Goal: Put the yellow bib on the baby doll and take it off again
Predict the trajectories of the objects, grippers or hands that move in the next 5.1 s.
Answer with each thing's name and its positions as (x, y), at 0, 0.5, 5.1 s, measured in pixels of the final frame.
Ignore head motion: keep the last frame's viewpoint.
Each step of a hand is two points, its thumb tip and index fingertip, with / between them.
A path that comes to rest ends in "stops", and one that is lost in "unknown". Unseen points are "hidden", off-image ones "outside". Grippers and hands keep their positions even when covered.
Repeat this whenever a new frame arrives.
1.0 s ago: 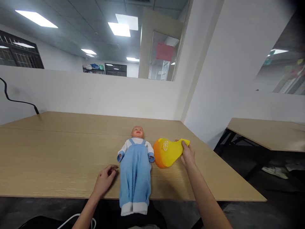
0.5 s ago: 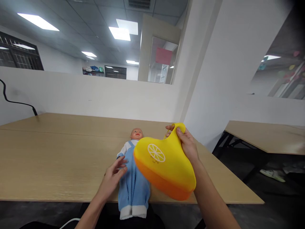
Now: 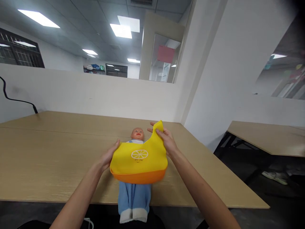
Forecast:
yellow and orange silicone bib: (139, 160) (137, 150) (135, 153)
left hand: (123, 142)/(127, 147) (130, 134)/(130, 135) (129, 137)/(128, 136)
right hand: (155, 129)/(152, 124) (149, 132)/(150, 133) (141, 139)/(138, 139)

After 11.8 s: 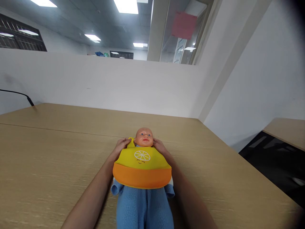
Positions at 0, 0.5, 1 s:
left hand: (134, 139)/(131, 142) (129, 143)/(133, 141) (129, 154)/(134, 147)
right hand: (149, 143)/(145, 140) (153, 144)/(150, 145) unknown

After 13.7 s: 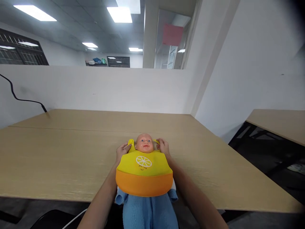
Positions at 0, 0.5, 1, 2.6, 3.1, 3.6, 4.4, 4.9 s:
yellow and orange silicone bib: (144, 170) (145, 169) (164, 163) (208, 180) stops
baby doll in blue overalls: (147, 197) (147, 197) (147, 197) (147, 197) (148, 193) (149, 175) (146, 157) (146, 156)
left hand: (133, 143)/(132, 143) (137, 145)/(136, 143) (123, 161)/(126, 160) unknown
right hand: (158, 136)/(155, 140) (145, 143)/(145, 142) (183, 134)/(184, 132) (167, 143)/(164, 145) (154, 137)/(144, 141) (154, 129)/(143, 133) (153, 123)/(146, 125) (153, 126)/(149, 128)

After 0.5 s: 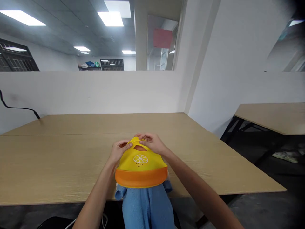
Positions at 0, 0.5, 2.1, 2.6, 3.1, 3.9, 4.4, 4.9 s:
yellow and orange silicone bib: (141, 165) (157, 158) (199, 171) stops
baby doll in blue overalls: (145, 191) (145, 191) (145, 191) (145, 187) (145, 170) (142, 155) stops
left hand: (133, 144)/(132, 142) (120, 160)/(123, 160) unknown
right hand: (139, 141)/(139, 140) (174, 130)/(175, 129) (161, 141)/(159, 142) (149, 136)/(139, 140) (149, 128)/(139, 133) (148, 123)/(141, 125) (149, 126)/(145, 128) (154, 137)/(153, 140)

